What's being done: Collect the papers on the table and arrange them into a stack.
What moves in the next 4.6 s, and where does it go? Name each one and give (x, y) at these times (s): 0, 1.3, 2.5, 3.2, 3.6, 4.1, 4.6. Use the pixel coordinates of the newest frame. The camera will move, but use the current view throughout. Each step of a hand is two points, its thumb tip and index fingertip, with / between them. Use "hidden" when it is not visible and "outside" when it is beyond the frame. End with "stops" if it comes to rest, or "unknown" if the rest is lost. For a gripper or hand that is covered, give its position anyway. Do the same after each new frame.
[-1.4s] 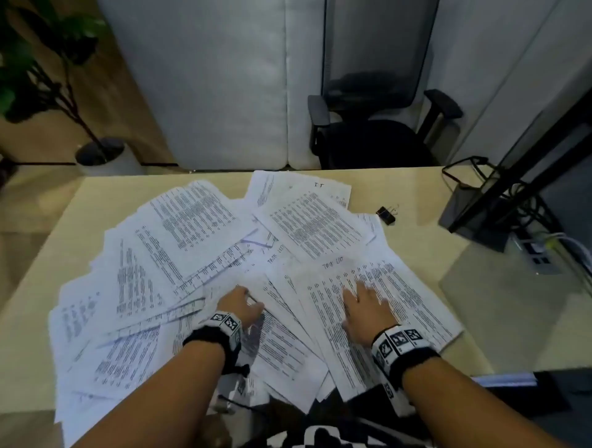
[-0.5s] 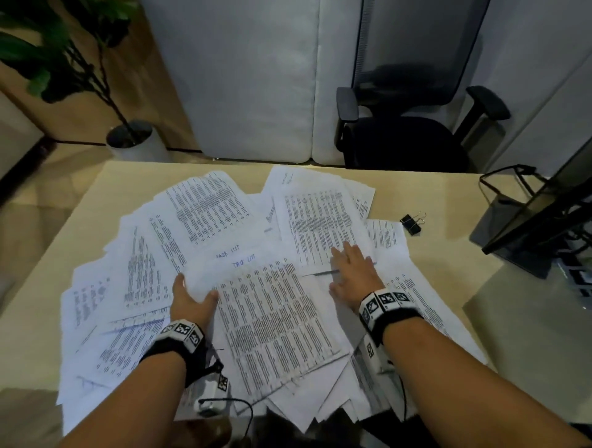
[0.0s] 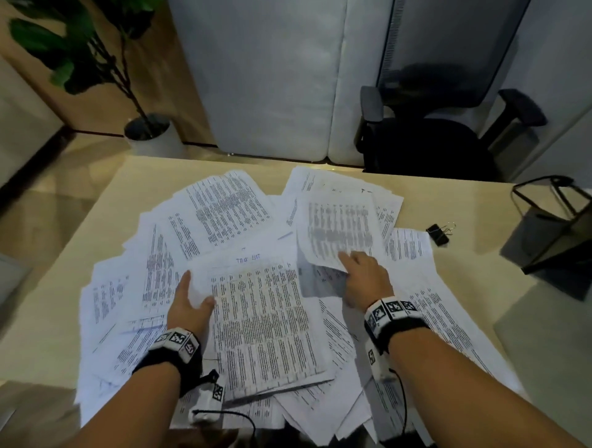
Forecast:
bunch of printed papers: (264, 323) (311, 252) (308, 298) (309, 299) (303, 302) (291, 300) (292, 281)
printed sheet: (453, 333) (453, 333) (406, 329) (397, 258) (347, 223) (318, 282) hidden
left hand: (211, 294)/(188, 271) (278, 258)/(262, 223) (274, 306)/(262, 298) (274, 307)/(266, 296) (260, 303)/(260, 267) (254, 267)/(259, 298) (263, 276)/(248, 272)
right hand: (350, 288)/(341, 255) (360, 270)/(366, 242) (431, 306)/(439, 300) (436, 250)/(429, 237) (398, 221)/(399, 222) (360, 265)/(361, 266) (330, 250)/(334, 251)

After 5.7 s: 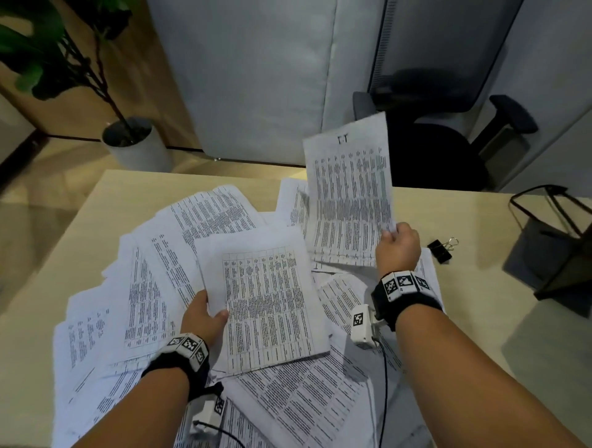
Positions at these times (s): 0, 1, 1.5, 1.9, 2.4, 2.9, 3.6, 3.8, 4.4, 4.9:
bunch of printed papers: (266, 300) (286, 318) (296, 327) (293, 330) (293, 364) (292, 322) (291, 324) (293, 329) (288, 324) (295, 318)
printed sheet marked IT: (350, 194) (292, 310) hidden hidden hidden hidden hidden hidden hidden hidden
printed sheet: hidden (420, 338) (408, 323) (377, 297) (337, 274) hidden hidden hidden hidden hidden
printed sheet: hidden hidden hidden hidden hidden hidden hidden (381, 311) (388, 279) (298, 309)
left hand: (225, 310)/(218, 294) (249, 325)/(220, 283) (241, 341)/(226, 294) (241, 341)/(225, 291) (236, 357)/(257, 323) (229, 301)/(255, 321) (254, 327)/(236, 319) (253, 329)/(243, 327) (252, 331)/(240, 322) (243, 303)/(251, 315)
right hand: (391, 232)/(391, 235) (349, 309)/(344, 312) (375, 330)/(380, 330) (425, 291)/(417, 285) (385, 256)/(388, 246) (341, 289)/(344, 275) (370, 302)/(368, 285) (390, 323)/(409, 293) (426, 262)/(422, 253) (350, 290)/(344, 279)

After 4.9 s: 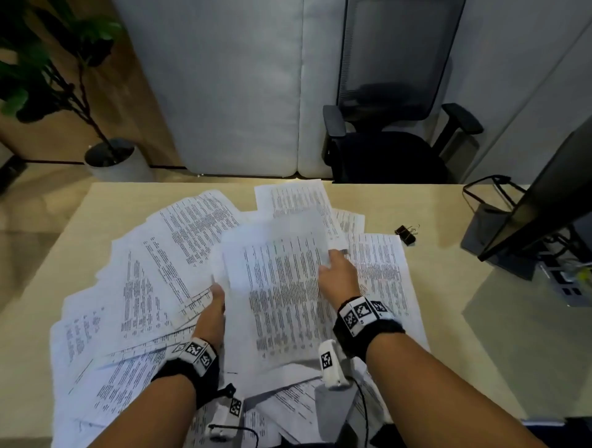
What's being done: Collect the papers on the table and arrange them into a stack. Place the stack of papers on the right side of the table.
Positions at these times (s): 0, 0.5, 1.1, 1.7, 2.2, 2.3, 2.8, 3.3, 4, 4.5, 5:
bunch of printed papers: (279, 296) (271, 242) (274, 258) (281, 264) (224, 313) (215, 310) (198, 305) (276, 302) (397, 327) (400, 325) (418, 320)
bunch of printed papers: hidden hidden hidden hidden (372, 279) (362, 278) (343, 274) (340, 263) stops
left hand: (232, 282)/(240, 299) (229, 265)/(194, 220) (235, 256)/(214, 236) (231, 273)/(236, 262) (173, 317)/(175, 323) (163, 316)/(165, 321) (148, 306)/(150, 310) (235, 306)/(234, 300) (367, 338)/(366, 312) (365, 332)/(365, 306) (301, 321)/(299, 307)
right hand: (326, 267)/(321, 259) (316, 247)/(323, 214) (316, 256)/(325, 227) (322, 275)/(321, 255) (324, 335)/(326, 289) (315, 333)/(318, 288) (291, 328)/(295, 285) (315, 303)/(324, 281) (449, 332)/(436, 317) (432, 324)/(423, 313) (360, 316)/(353, 310)

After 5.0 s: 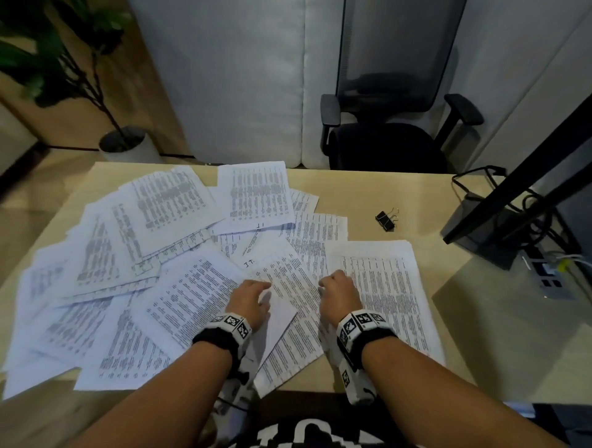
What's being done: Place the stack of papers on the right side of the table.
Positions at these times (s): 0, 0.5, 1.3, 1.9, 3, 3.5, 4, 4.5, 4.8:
bunch of printed papers: (199, 305) (205, 318) (213, 274) (215, 287) (210, 221) (235, 225) (319, 261) (372, 298) (372, 301)
left hand: (269, 294)/(270, 282) (180, 315)/(158, 286) (178, 268)/(178, 268) (186, 285)/(178, 271) (178, 228)/(175, 224) (193, 252)/(194, 242) (280, 273)/(277, 241) (335, 309)/(336, 291) (339, 312)/(337, 295)
right hand: (327, 294)/(321, 288) (263, 294)/(263, 287) (288, 271)/(286, 279) (297, 283)/(306, 269) (273, 216)/(275, 207) (279, 248)/(279, 247) (375, 270)/(371, 256) (424, 309)/(410, 294) (419, 307)/(418, 283)

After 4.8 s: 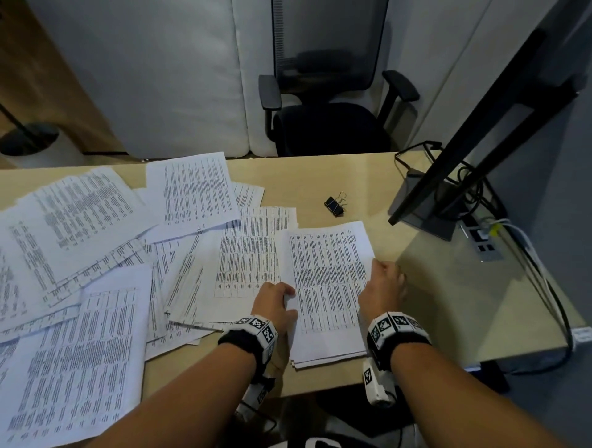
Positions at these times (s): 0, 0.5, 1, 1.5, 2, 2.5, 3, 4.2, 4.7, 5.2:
bunch of printed papers: (328, 291) (341, 286) stops
bunch of printed papers: (248, 266) (248, 266) (234, 268) (199, 280) (157, 309) (123, 316) (124, 278) (115, 279) (134, 277) (68, 224)
left hand: (295, 309)/(293, 291) (222, 287)/(220, 277) (200, 279)/(179, 278) (166, 288)/(161, 275) (126, 333)/(117, 310) (92, 330)/(105, 310) (76, 296)/(76, 289) (93, 294)/(98, 288) (87, 296)/(94, 276) (64, 248)/(39, 225)
right hand: (373, 291)/(370, 267) (295, 285)/(287, 268) (272, 313)/(262, 285) (248, 289)/(245, 274) (178, 321)/(176, 312) (183, 308)/(182, 279) (220, 271)/(223, 270) (186, 271)/(183, 266) (184, 277)/(216, 250) (148, 229)/(152, 209)

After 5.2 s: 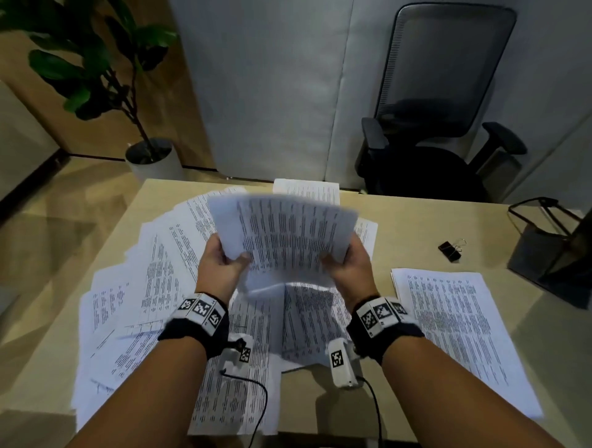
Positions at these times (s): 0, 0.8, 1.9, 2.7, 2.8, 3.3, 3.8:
bunch of printed papers: (285, 242) (298, 309) (311, 302) (309, 295) (306, 304) (288, 304) (289, 276)
left hand: (250, 257)/(242, 237) (224, 279)/(177, 260) (227, 329)/(218, 302) (235, 311)/(222, 298) (229, 323)/(202, 298) (227, 309)/(223, 300) (250, 286)/(244, 275)
right hand: (321, 253)/(326, 236) (334, 296)/(334, 296) (343, 299)/(342, 298) (341, 290)/(347, 269) (340, 296)/(338, 281) (333, 301)/(327, 287) (325, 277)/(326, 259)

